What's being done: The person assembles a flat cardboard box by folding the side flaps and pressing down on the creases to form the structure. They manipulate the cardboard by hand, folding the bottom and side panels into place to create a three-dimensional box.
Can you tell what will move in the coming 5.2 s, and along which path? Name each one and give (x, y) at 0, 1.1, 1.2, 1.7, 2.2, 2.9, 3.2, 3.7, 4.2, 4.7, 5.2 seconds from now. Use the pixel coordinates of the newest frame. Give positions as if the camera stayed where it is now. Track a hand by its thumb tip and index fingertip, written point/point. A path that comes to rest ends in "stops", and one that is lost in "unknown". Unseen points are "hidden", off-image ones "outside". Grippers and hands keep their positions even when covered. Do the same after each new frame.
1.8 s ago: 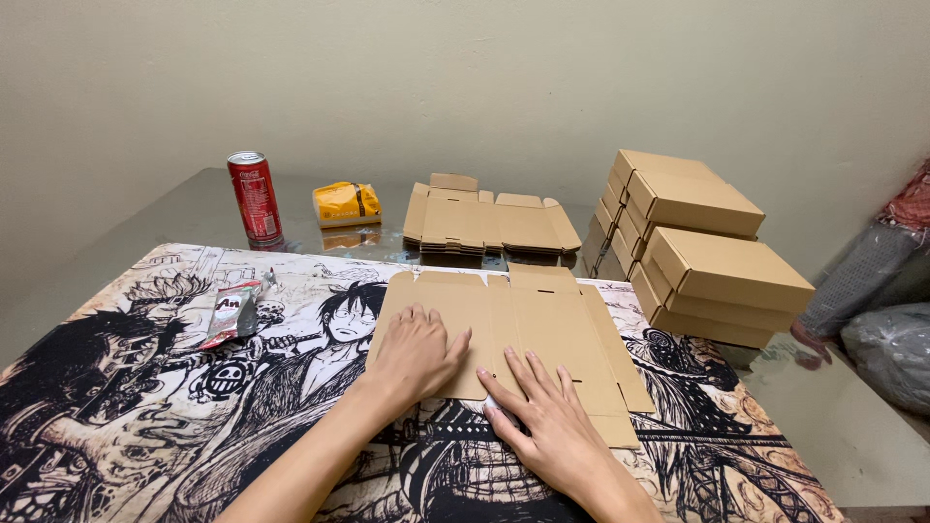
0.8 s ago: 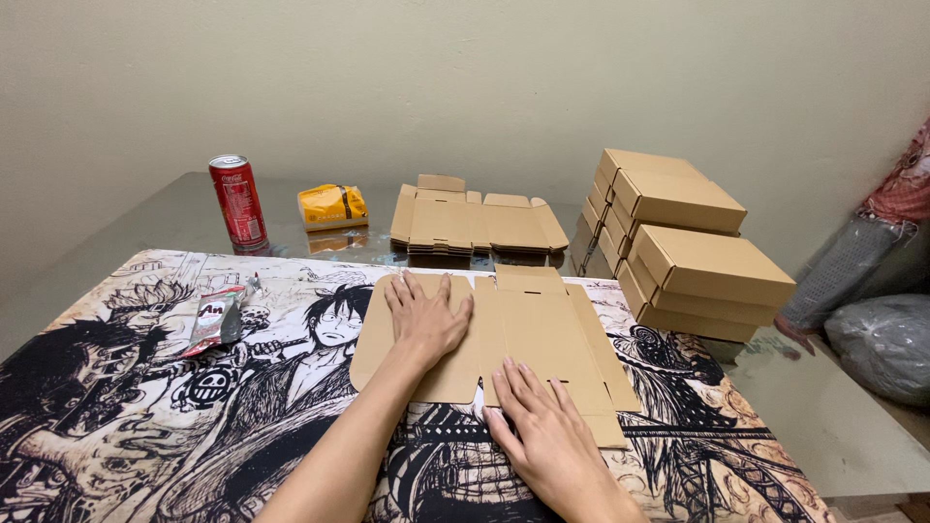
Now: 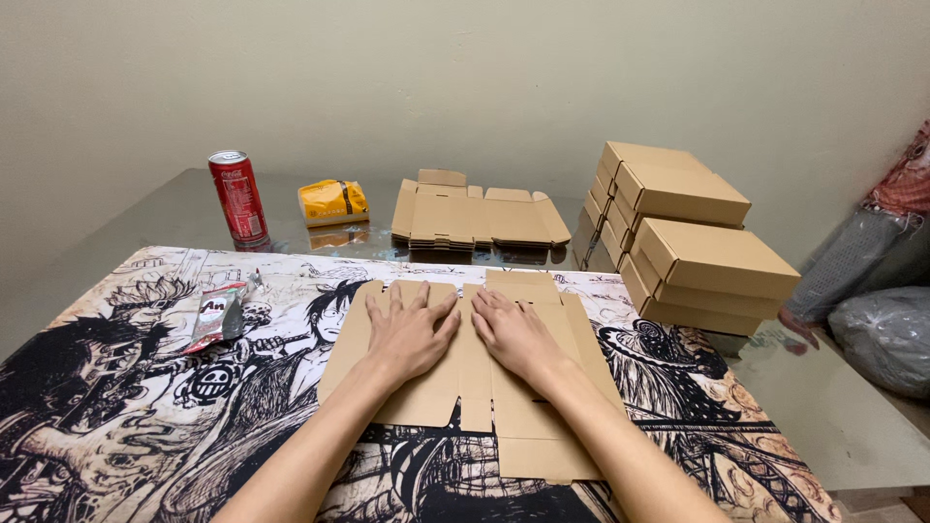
left hand: (459, 317)/(456, 302) (481, 315)/(474, 300) (481, 315)/(474, 299) (481, 315)/(474, 298) (481, 315)/(475, 298) (481, 315)/(476, 298) (495, 316)/(492, 302) (513, 320)/(494, 309) (518, 321)/(510, 302) stops
right hand: (476, 322)/(470, 307) (491, 312)/(494, 295) (490, 309)/(494, 292) (494, 301)/(497, 302) (501, 300)/(502, 295) (524, 302)/(526, 302) (523, 305)/(524, 296) (525, 308)/(536, 296) (527, 313)/(534, 297) (546, 311)/(550, 311) (562, 313)/(562, 332)

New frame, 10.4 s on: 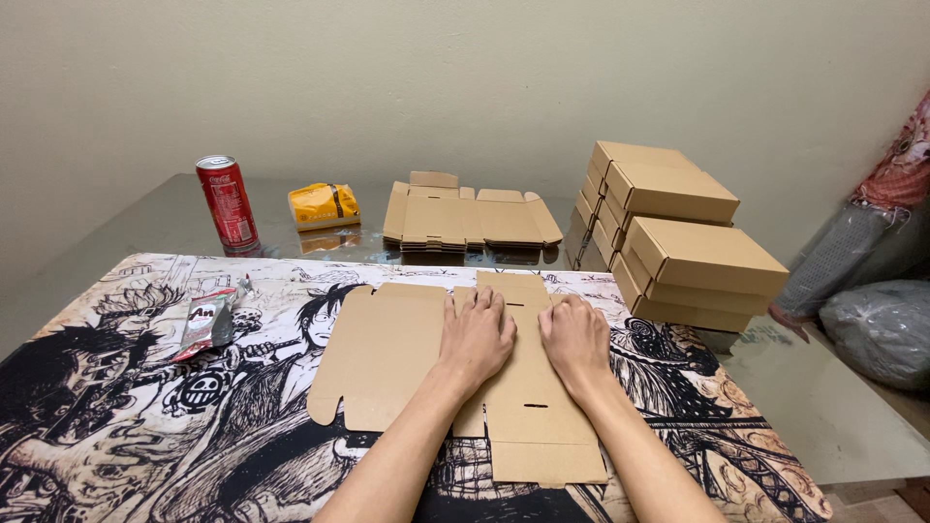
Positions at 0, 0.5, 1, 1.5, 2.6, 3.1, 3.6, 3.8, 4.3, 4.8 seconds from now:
right hand: (551, 318)/(553, 330) (548, 321)/(549, 331) (555, 337)/(553, 337) (539, 379)/(549, 348) (524, 336)/(530, 317) (522, 330)/(529, 310) (522, 330)/(529, 311) (521, 329)/(528, 310) (522, 313)/(527, 297) (519, 311)/(525, 295)

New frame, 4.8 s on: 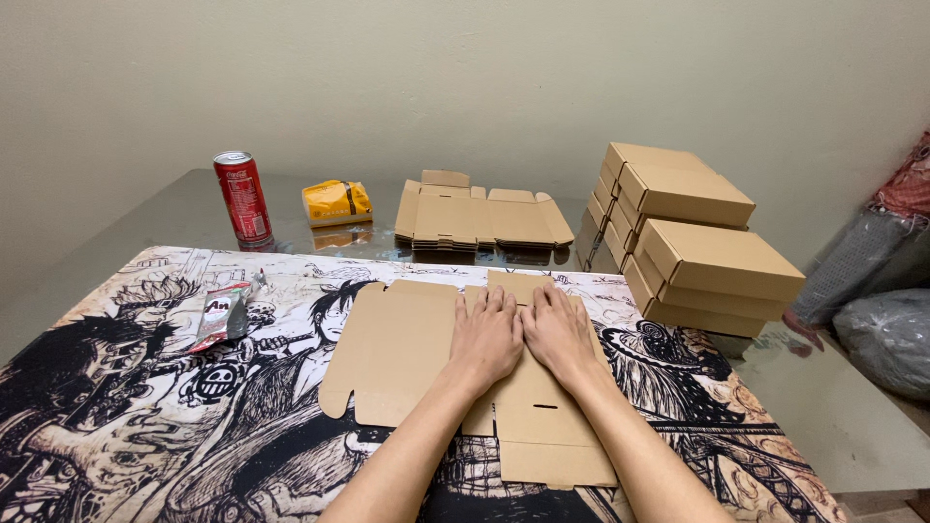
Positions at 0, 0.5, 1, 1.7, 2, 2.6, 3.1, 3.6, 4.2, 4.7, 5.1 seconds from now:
left hand: (519, 325)/(515, 305) (519, 325)/(514, 305) (519, 326)/(514, 305) (519, 326)/(514, 305) (518, 326)/(514, 305) (518, 326)/(514, 305) (518, 326)/(514, 304) (517, 327)/(513, 306) (517, 328)/(513, 306) (503, 332)/(500, 312) (459, 321)/(452, 299)

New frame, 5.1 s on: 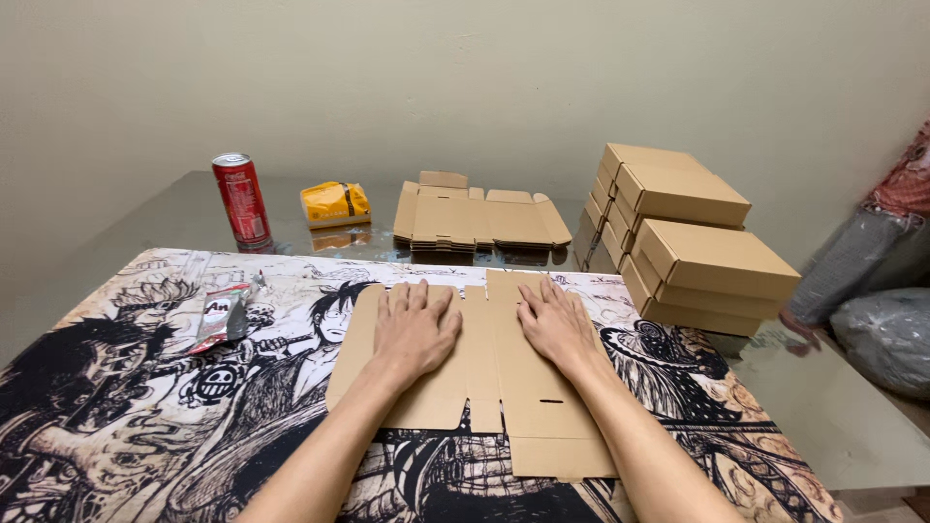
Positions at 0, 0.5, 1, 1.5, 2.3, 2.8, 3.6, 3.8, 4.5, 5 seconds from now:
flat brown cardboard box blank: (481, 357) (482, 354) (483, 355) (483, 355) (483, 355) (483, 355) (479, 357) (475, 359) (496, 307) (577, 216)
left hand: (457, 321)/(450, 299) (453, 327)/(451, 302) (455, 328)/(453, 303) (453, 327)/(450, 301) (451, 324)/(449, 297) (451, 346)/(448, 341) (355, 337)/(362, 324) (309, 305)/(336, 301) (212, 240)/(260, 234) (344, 304)/(312, 220)
right hand: (521, 307)/(522, 292) (502, 305)/(516, 289) (489, 304)/(495, 292) (513, 310)/(526, 294) (522, 378)/(534, 347) (527, 379)/(528, 352) (612, 376)/(606, 357) (635, 374)/(620, 330) (688, 348)/(658, 331) (691, 306)/(712, 329)

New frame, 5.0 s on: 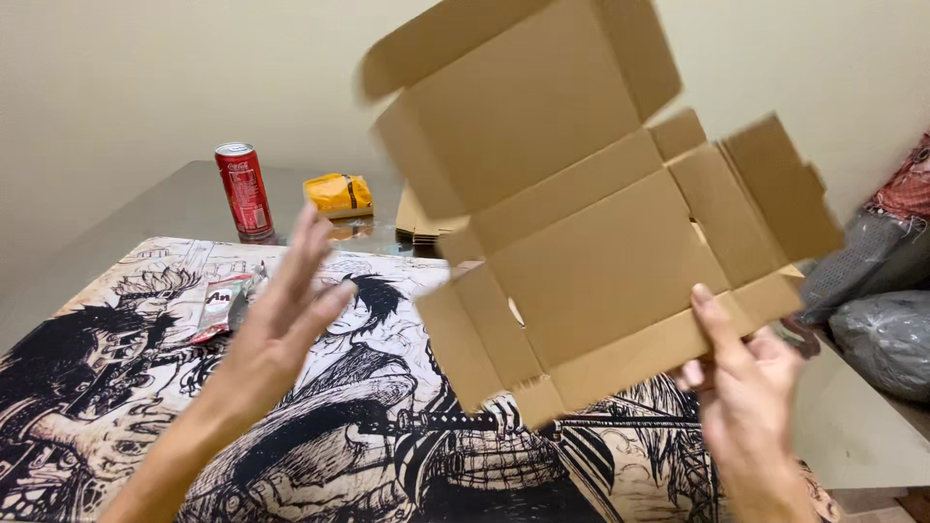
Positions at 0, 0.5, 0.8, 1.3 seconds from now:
flat brown cardboard box blank: (581, 211) (491, 277) (487, 269) (474, 256)
left hand: (347, 295)/(315, 210) (435, 377)/(445, 366) (432, 380)/(439, 376) (421, 375)/(428, 362)
right hand: (694, 304)/(715, 327) (559, 365)/(555, 362) (552, 366)/(547, 366) (552, 360)/(548, 355)

